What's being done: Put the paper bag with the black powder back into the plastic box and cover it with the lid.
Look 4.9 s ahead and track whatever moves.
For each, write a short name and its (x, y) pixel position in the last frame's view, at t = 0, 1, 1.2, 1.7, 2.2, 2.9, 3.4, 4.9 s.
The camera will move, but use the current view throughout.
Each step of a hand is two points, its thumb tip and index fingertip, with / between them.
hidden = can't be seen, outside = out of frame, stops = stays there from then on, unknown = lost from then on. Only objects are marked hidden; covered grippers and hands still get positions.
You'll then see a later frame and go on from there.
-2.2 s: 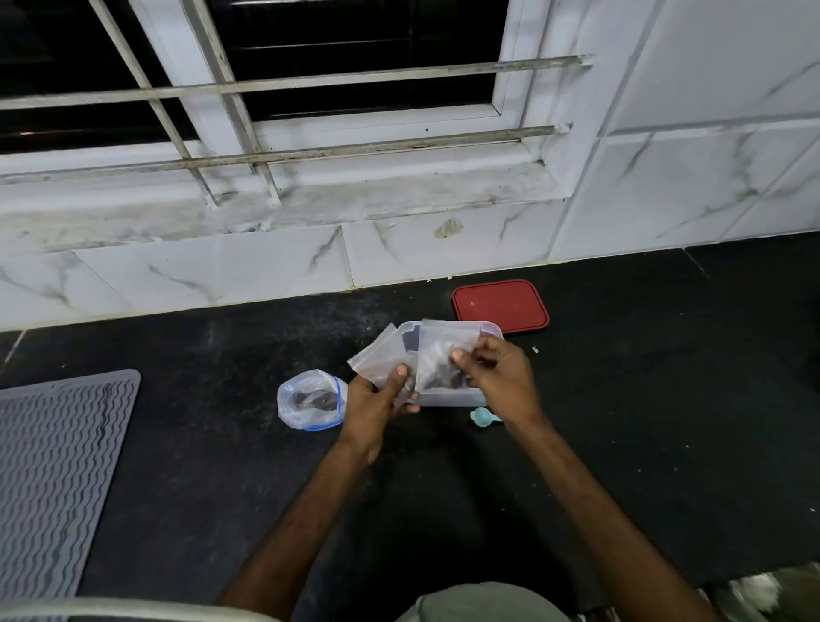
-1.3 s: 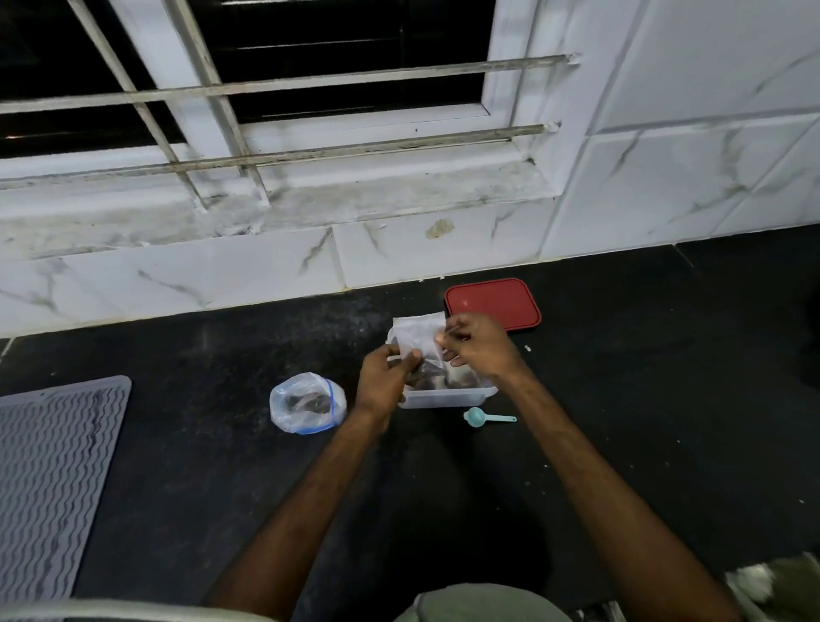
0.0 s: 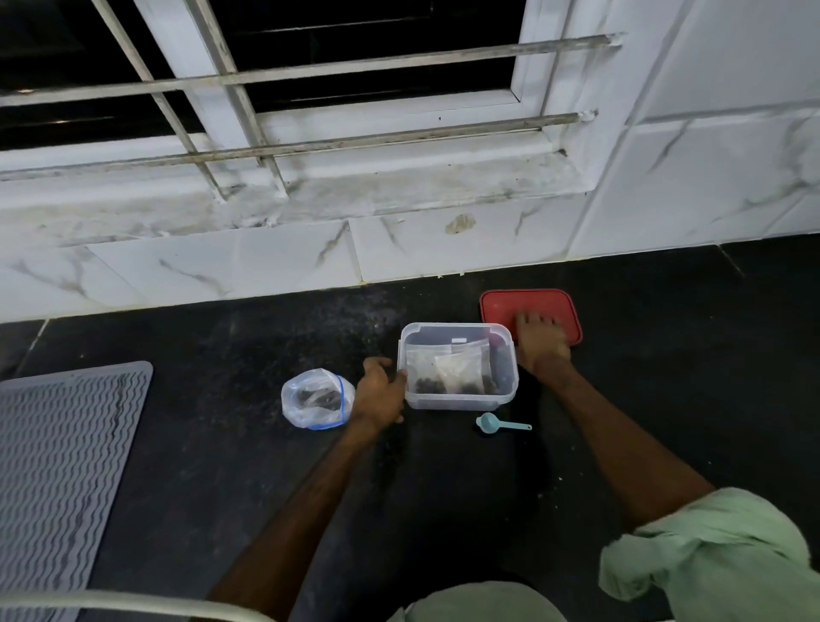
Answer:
red plastic lid: (530, 314) (488, 353) (460, 362) (456, 359) (456, 364) (465, 365) (462, 367) (461, 318)
clear plastic box: (457, 367) (457, 378) (455, 383) (456, 379) (455, 383) (464, 384) (461, 384) (460, 331)
left hand: (402, 369)/(390, 365) (401, 339)/(404, 362) (400, 350)/(398, 363) (410, 357)/(399, 351) (400, 339)/(396, 341) (423, 359)/(412, 323) (459, 358)/(430, 318) (459, 313)/(442, 278)
right hand: (516, 341)/(526, 315) (453, 313)/(454, 307) (430, 327)/(436, 313) (428, 321)/(429, 318) (428, 325)/(423, 318) (473, 324)/(487, 324) (469, 332)/(486, 323) (462, 299)/(472, 266)

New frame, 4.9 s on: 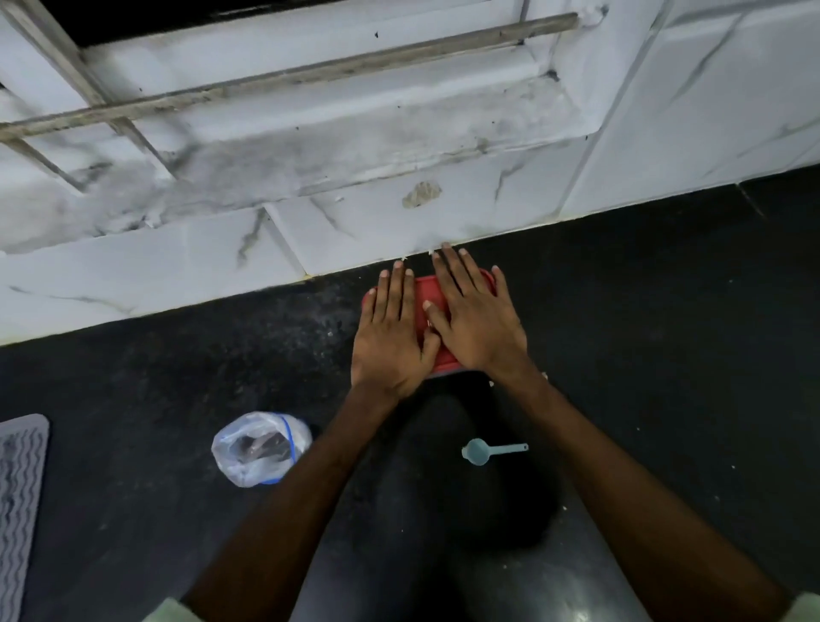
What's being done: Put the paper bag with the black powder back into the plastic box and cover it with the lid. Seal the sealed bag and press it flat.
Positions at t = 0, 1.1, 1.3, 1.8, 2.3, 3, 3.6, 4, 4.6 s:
clear plastic box: (433, 340) (433, 358) stops
small light blue scoop: (488, 450) (488, 363) (459, 291) (456, 326) stops
clear zip bag with blue seal: (260, 449) (260, 449) (260, 449) (280, 430) (310, 451) (322, 469) (307, 486) (298, 515) (291, 474)
left hand: (430, 325)/(403, 276) (348, 372)/(330, 322) (267, 392)/(260, 347) (261, 423)/(242, 428) (284, 474)/(300, 436) (306, 452)/(287, 461) (248, 432)/(307, 439) (290, 470)/(315, 480) (255, 431)/(274, 443)
right hand: (432, 302)/(442, 254) (496, 382)/(506, 359) (464, 308)/(474, 300) (338, 416)/(359, 392) (355, 425)/(336, 427) (337, 438)/(347, 430) (320, 436)/(311, 423) (322, 462)/(313, 432) (329, 448)/(339, 447)

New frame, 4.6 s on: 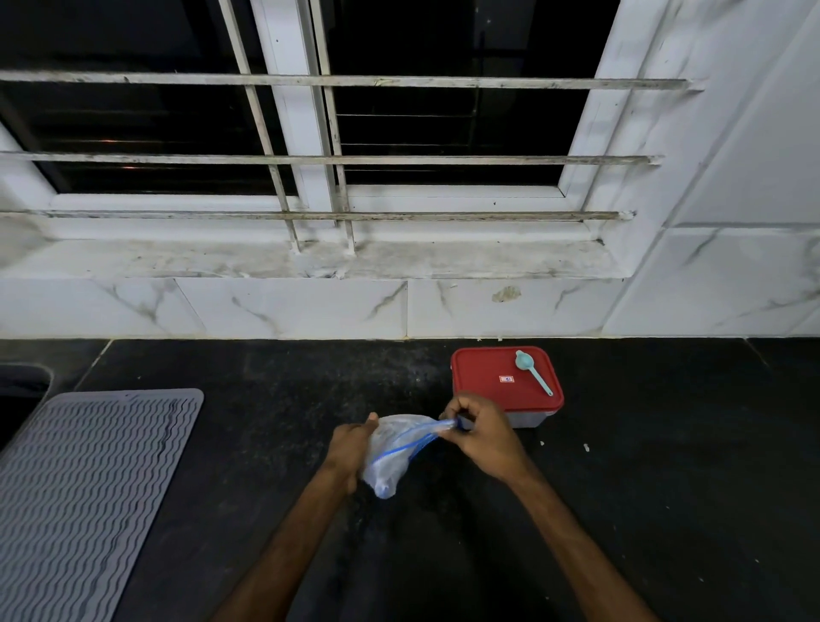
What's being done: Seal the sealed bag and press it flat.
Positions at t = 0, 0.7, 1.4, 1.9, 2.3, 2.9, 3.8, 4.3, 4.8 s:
clear zip bag with blue seal: (400, 450) (423, 424) (421, 447) (413, 452) (379, 447) (394, 450) (407, 465) (388, 466) (397, 464)
left hand: (376, 417)/(384, 433) (374, 429)/(374, 431) (383, 428)/(390, 436) (387, 454)/(377, 447) (348, 459)/(344, 442) (357, 449)/(349, 441) (390, 472)/(376, 476) (350, 458)/(342, 459) (353, 456)/(343, 459)
right hand: (437, 430)/(448, 426) (459, 415)/(465, 417) (441, 438)/(445, 444) (432, 439)/(443, 442) (407, 462)/(413, 453) (442, 442)/(445, 437) (440, 445)/(450, 445) (428, 464)/(438, 462) (442, 460)/(447, 459)

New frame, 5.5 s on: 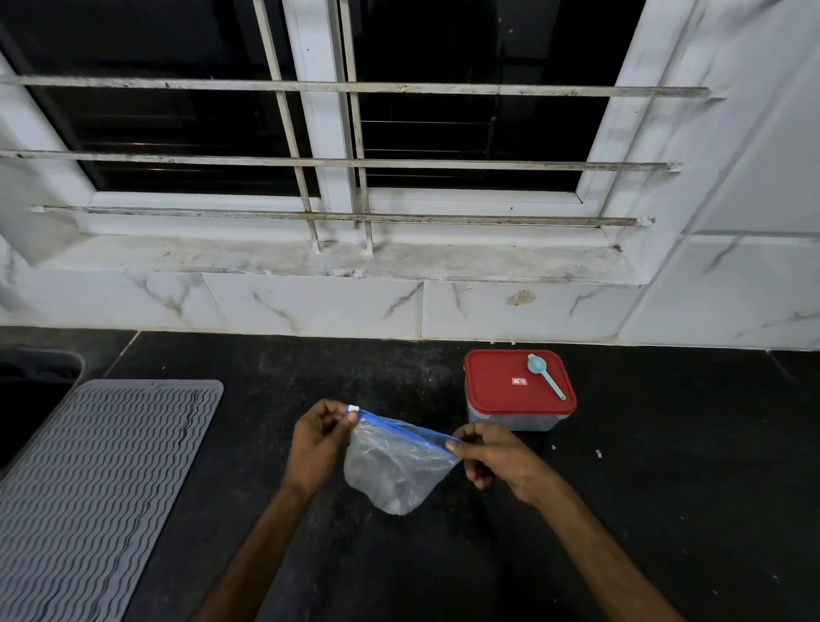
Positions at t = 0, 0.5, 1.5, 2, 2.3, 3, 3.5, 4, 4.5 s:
clear zip bag with blue seal: (397, 462) (388, 474) (419, 440) (399, 449) (400, 459) (396, 481) (399, 463) (385, 446) (382, 448)
left hand: (354, 417)/(352, 419) (356, 414)/(356, 419) (382, 456)/(378, 435) (364, 411)/(371, 404) (369, 402)/(373, 400) (385, 406)/(383, 409) (372, 403)/(375, 402) (351, 397)/(352, 401) (357, 397)/(357, 395)
right hand: (446, 444)/(451, 445) (430, 439)/(426, 436) (466, 406)/(462, 415) (453, 412)/(446, 414) (444, 418)/(439, 420) (382, 404)/(380, 398) (397, 403)/(397, 403) (414, 403)/(416, 405) (416, 405)/(417, 405)

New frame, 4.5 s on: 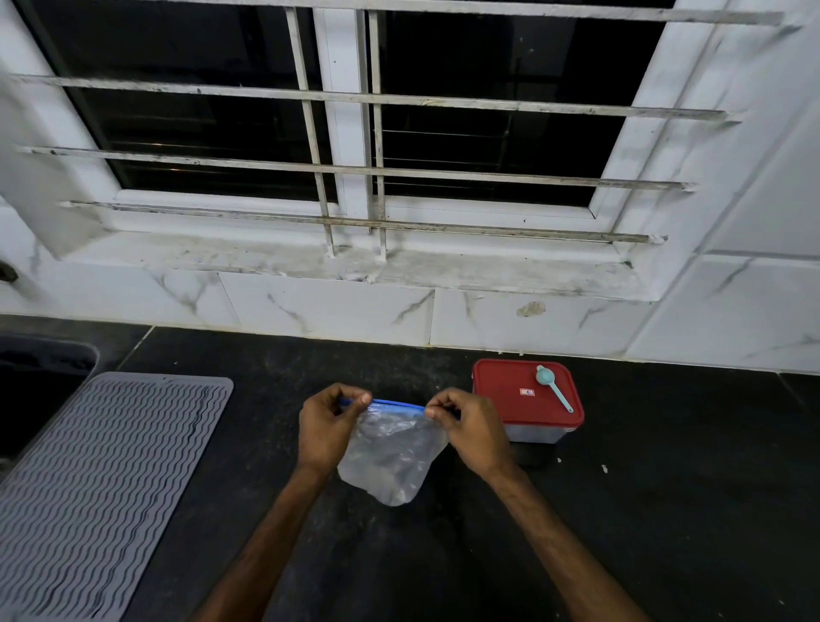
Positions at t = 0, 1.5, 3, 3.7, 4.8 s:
clear zip bag with blue seal: (391, 451) (365, 422) (371, 415) (366, 416) (352, 406)
left hand: (368, 400)/(368, 399) (320, 411)/(326, 418) (323, 400)/(327, 408) (323, 408)/(346, 400) (308, 396)/(323, 389)
right hand: (426, 411)/(427, 410) (404, 445)/(400, 441) (454, 399)/(454, 405) (402, 441)/(401, 438) (398, 446)/(401, 451)

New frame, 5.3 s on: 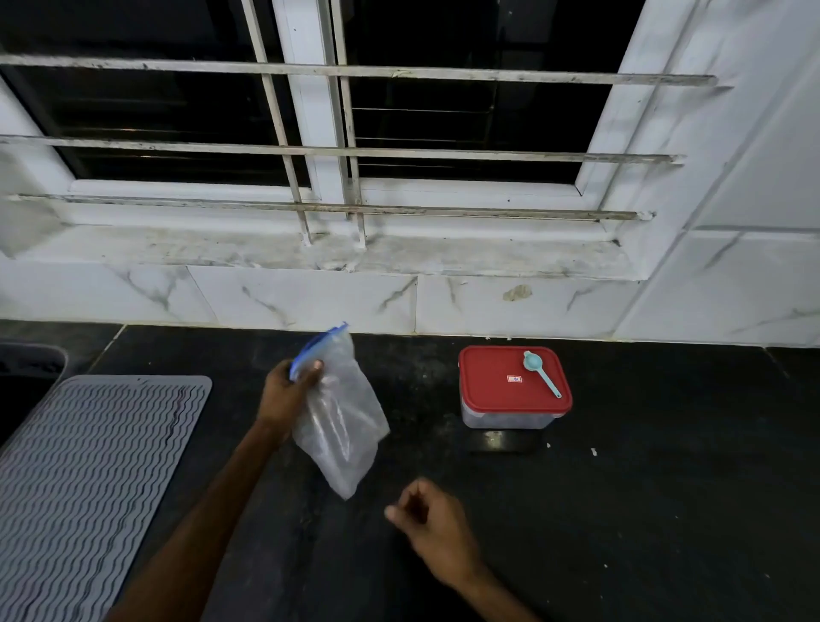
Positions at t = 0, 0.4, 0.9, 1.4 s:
clear zip bag with blue seal: (340, 413) (386, 418) (394, 412) (392, 397)
left hand: (321, 363)/(315, 365) (384, 375)/(357, 355) (387, 408)/(375, 388) (392, 394)/(378, 370)
right hand: (384, 514)/(399, 514) (378, 427)/(388, 389) (387, 418)/(402, 402) (389, 415)/(403, 389)

